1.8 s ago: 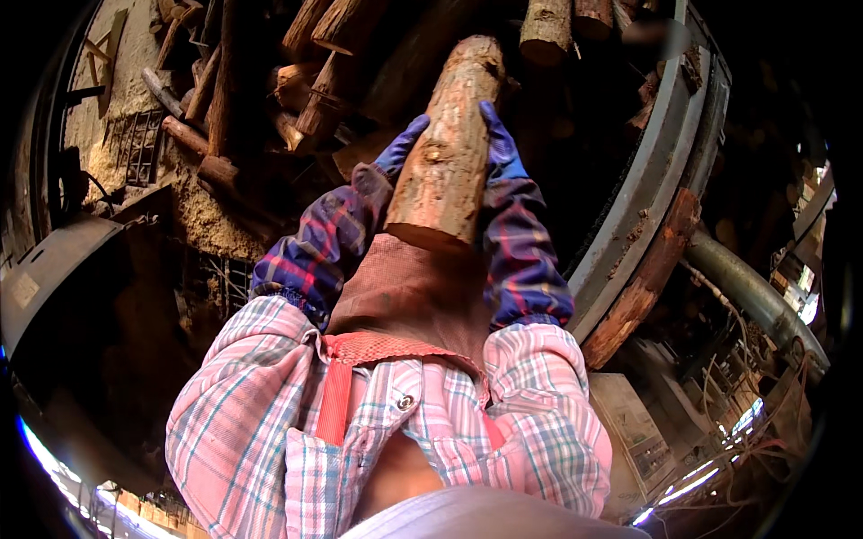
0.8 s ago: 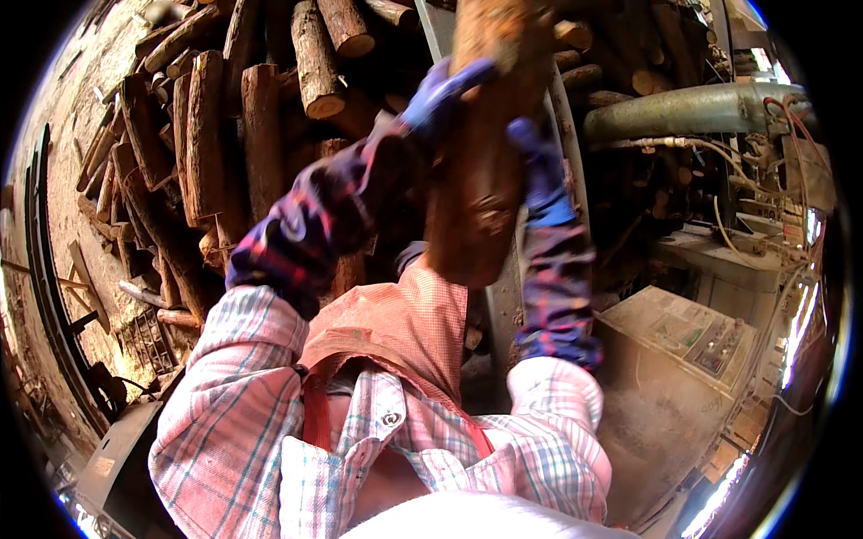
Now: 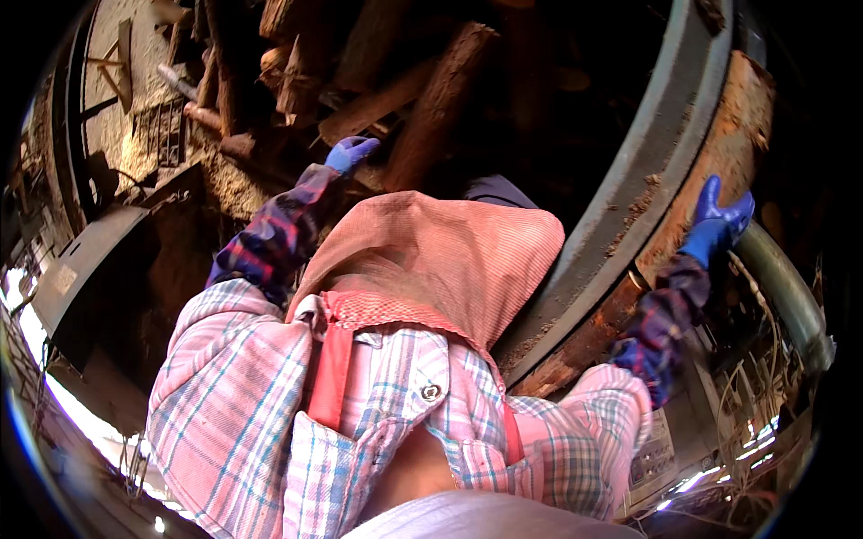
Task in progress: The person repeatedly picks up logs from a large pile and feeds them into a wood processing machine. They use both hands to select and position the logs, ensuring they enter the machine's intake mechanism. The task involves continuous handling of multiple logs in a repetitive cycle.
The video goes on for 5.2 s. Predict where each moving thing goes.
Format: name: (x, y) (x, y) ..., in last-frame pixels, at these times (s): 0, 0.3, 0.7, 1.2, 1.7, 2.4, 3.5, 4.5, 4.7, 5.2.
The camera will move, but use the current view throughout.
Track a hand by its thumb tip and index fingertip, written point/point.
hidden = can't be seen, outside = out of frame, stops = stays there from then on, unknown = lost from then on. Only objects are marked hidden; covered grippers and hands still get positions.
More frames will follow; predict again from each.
thick knotty log: (715, 162) (660, 271) (660, 271) (660, 271) (660, 271) (660, 271) (660, 271) (660, 271) (660, 271) hidden
smooth reddish log: (438, 108) (438, 108) (430, 124) (400, 143) (437, 93) (742, 121) (715, 174) (660, 267) stops
rough brown log: (304, 2) (304, 2) (304, 2) (304, 2) (304, 2) (304, 2) outside (328, 154) (388, 121) (807, 217)
left hand: (376, 141)/(378, 143) (388, 158)/(393, 148) (409, 111)/(415, 116) (366, 117)/(401, 118) (402, 51)/(455, 70) (382, 85)/(367, 67) (340, 13)/outside (281, 106)/(315, 91) (345, 61)/(385, 64) (670, 82)/(651, 44)
right hand: (717, 181)/(748, 193) (456, 135)/(463, 133) (450, 116)/(444, 118) (391, 175)/(421, 150) (389, 204)/(457, 162) (708, 157)/(749, 171) (691, 236)/(721, 240) (338, 190)/(347, 156) (384, 199)/(431, 148) unknown

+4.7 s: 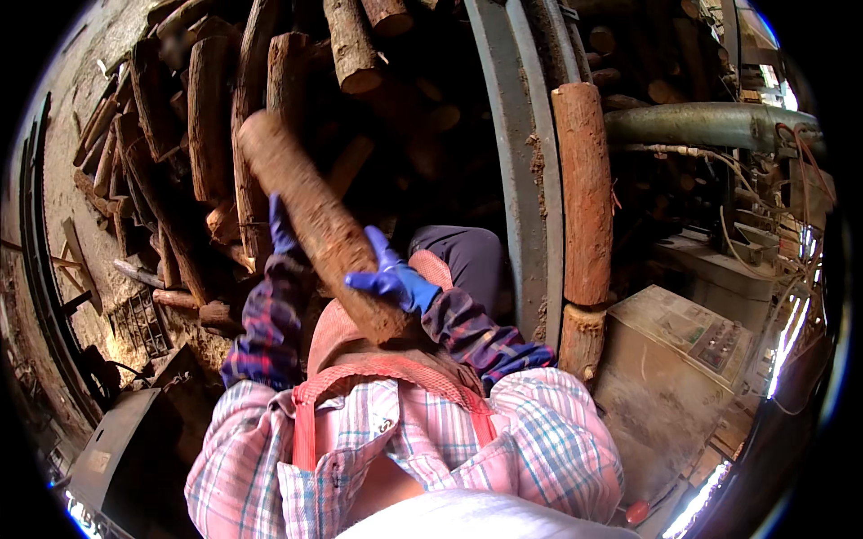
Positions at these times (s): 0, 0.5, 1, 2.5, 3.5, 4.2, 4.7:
rough brown log: (324, 226) (613, 47) (586, 104) (568, 327) stops
brown log with branch stub: (286, 88) (286, 88) hidden hidden (288, 108) (330, 211) (526, 169)
left hand: (273, 197)/(301, 187) (474, 69)/(455, 54) (322, 243)/(320, 240) (314, 224)/(311, 224) (293, 160)/(275, 161) (308, 216)/(315, 209) (492, 138)/(473, 85)
right hand: (349, 282)/(365, 231) (591, 30)/(628, 14) (600, 114)/(610, 116) (729, 292)/(726, 277) (296, 192)/(301, 192) (353, 239)/(336, 245) (524, 191)/(524, 153)

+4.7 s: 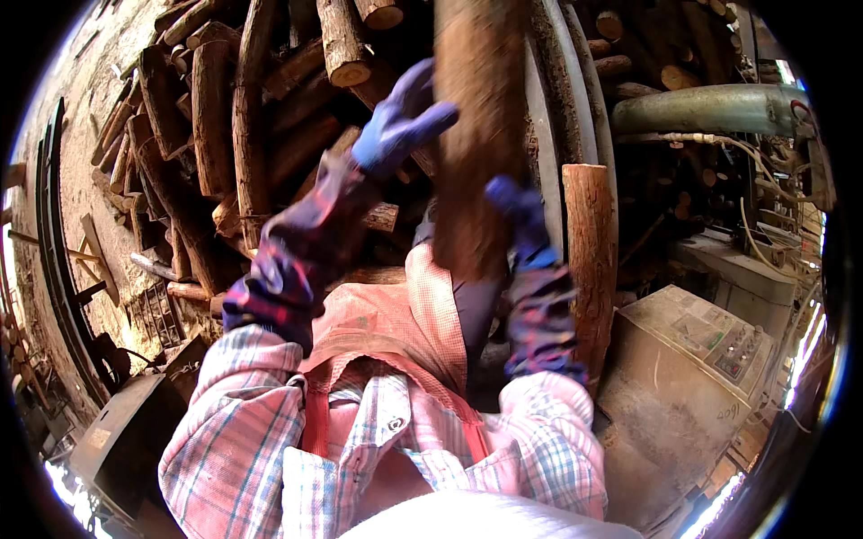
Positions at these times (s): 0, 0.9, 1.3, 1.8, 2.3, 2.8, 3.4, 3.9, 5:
brown log with branch stub: (479, 135) (582, 109) (594, 134) (590, 225) (590, 225) (590, 225) (590, 225) (590, 225) hidden
long streaked log: (251, 121) (255, 176) (251, 178) (291, 243) (298, 259) (457, 116) (563, 48) (571, 185) (571, 185)
pale grey-barked log: (341, 38) (341, 38) (341, 38) (341, 38) (341, 38) (341, 38) (341, 38) (339, 42) (279, 209)
left hand: (456, 113)/(442, 64) (270, 218)/(245, 204) (271, 210)/(253, 202) (284, 265)/(311, 252) (267, 233)/(282, 238) (429, 64)/(437, 45) (314, 229)/(297, 217) (348, 73)/(328, 77) (290, 258)/(316, 244)
right hand: (498, 169)/(505, 133) (597, 163)/(627, 140) (606, 188)/(640, 164) (306, 226)/(294, 239) (311, 260)/(306, 242) (460, 154)/(487, 111) (564, 93)/(599, 70) (460, 93)/(479, 57) (301, 208)/(303, 208)

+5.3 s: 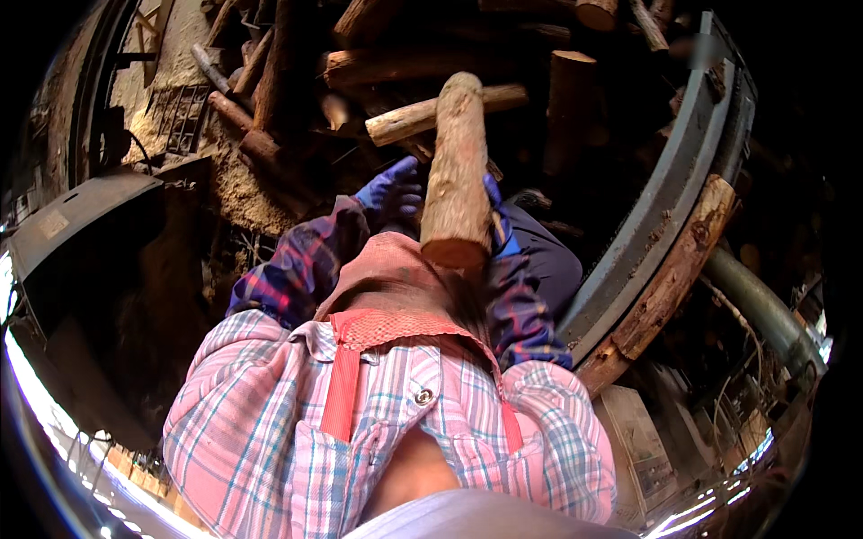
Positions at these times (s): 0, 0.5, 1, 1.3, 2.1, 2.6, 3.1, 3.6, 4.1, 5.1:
pale grey-barked log: (457, 168) (587, 168) (776, 178) (723, 169) (686, 262) stops
thick red-brown log: (569, 110) (569, 110) (569, 110) (569, 110) (569, 110) (569, 110) (572, 135) (548, 110) (541, 164) (729, 162)
left hand: (409, 159)/(420, 178) (578, 127)/(580, 138) (614, 127)/(606, 98) (463, 143)/(447, 123) (388, 190)/(379, 191) (452, 168)/(456, 173) (546, 108)/(561, 109) (521, 78)/(530, 89) (483, 108)/(503, 125) (402, 139)/(400, 152)
right hand: (476, 183)/(446, 178) (561, 226)/(559, 197) (766, 171)/(777, 175) (708, 189)/(732, 189) (575, 102)/(606, 95) (592, 130)/(586, 144) (589, 138)/(584, 139) (558, 171)/(547, 164) (516, 247)/(514, 211) (716, 198)/(729, 195)

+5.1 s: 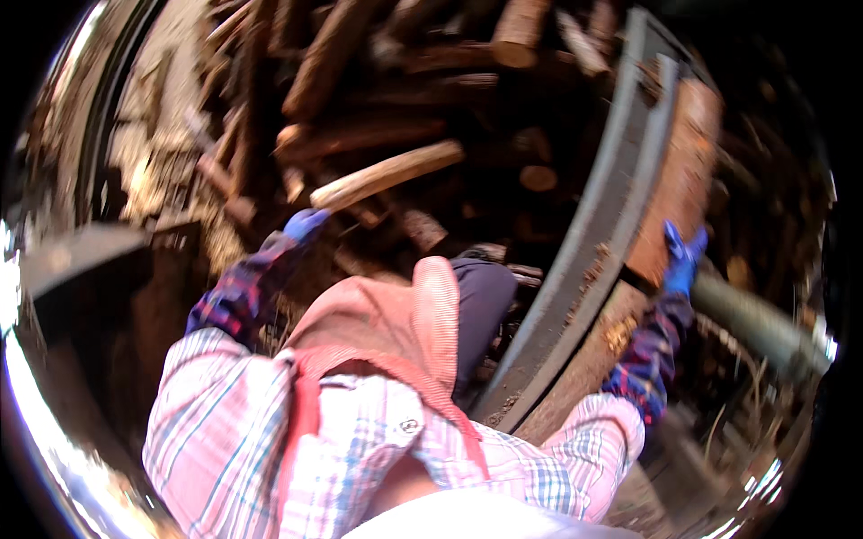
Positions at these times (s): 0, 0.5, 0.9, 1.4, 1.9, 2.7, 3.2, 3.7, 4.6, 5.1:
thick red-brown log: (678, 182) (670, 204) (555, 192) stops
thick stringy-barked log: (328, 57) (328, 57) (310, 99) (313, 102) (330, 99) (332, 93) (329, 120) (401, 221) (665, 237) (653, 261)
left hand: (326, 213)/(328, 224) (318, 168)/(316, 174) (289, 106)/(292, 115) (303, 72)/(317, 81) (323, 81)/(333, 86) (343, 118)/(322, 106) (352, 176)/(338, 149) (372, 174)/(397, 178) (331, 198)/(332, 204) (317, 201)/(319, 208)
right hand: (674, 229)/(694, 222) (671, 266)/(703, 270) (409, 174)/(421, 156) (388, 143)/(405, 134) (390, 118)/(391, 122) (347, 104)/(354, 110) (367, 153)/(361, 156) (395, 302)/(413, 272) (651, 296)/(679, 287) (630, 315)/(670, 316)

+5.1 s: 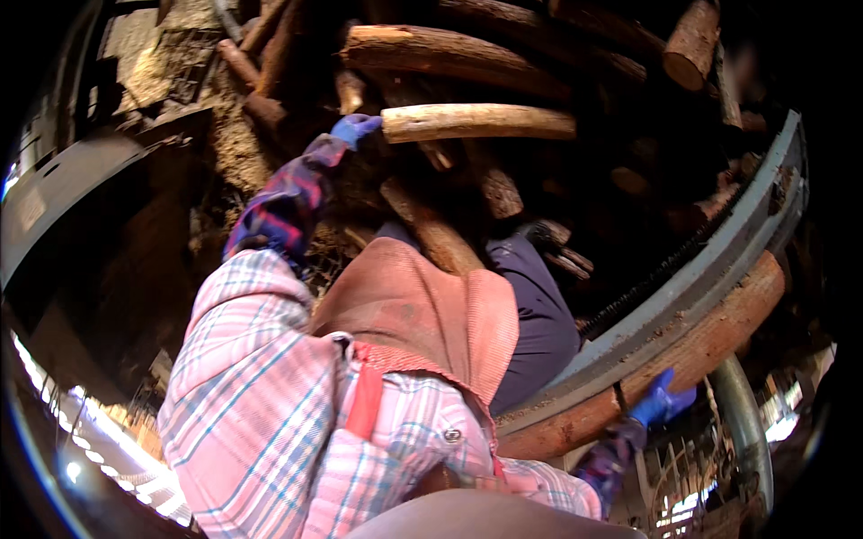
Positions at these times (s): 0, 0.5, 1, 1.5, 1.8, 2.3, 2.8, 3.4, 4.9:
thick stringy-barked log: (708, 337) (685, 330) stops
large orange-brown log: (452, 57) (454, 62) (453, 66) (430, 102) (373, 156) (541, 211) (745, 392) (719, 326) (652, 355)
stout log with cut knots: (351, 92) (351, 92) (351, 92) (351, 92) (351, 92) (351, 92) (351, 92) (351, 92) (371, 115)
left hand: (380, 121)/(377, 129) (374, 118)/(363, 116) (429, 90)/(406, 94) (354, 90)/(386, 83) (343, 115)/(387, 102) (534, 128)/(556, 150) (694, 231)/(695, 199) (364, 183)/(357, 198) (357, 103)/(372, 103)
right hand: (671, 367)/(695, 381) (580, 82)/(582, 85) (585, 71)/(578, 73) (479, 102)/(503, 86) (421, 250)/(427, 235) (488, 283)/(529, 246) (726, 367)/(743, 361) (680, 347)/(712, 354) (457, 267)/(483, 246)

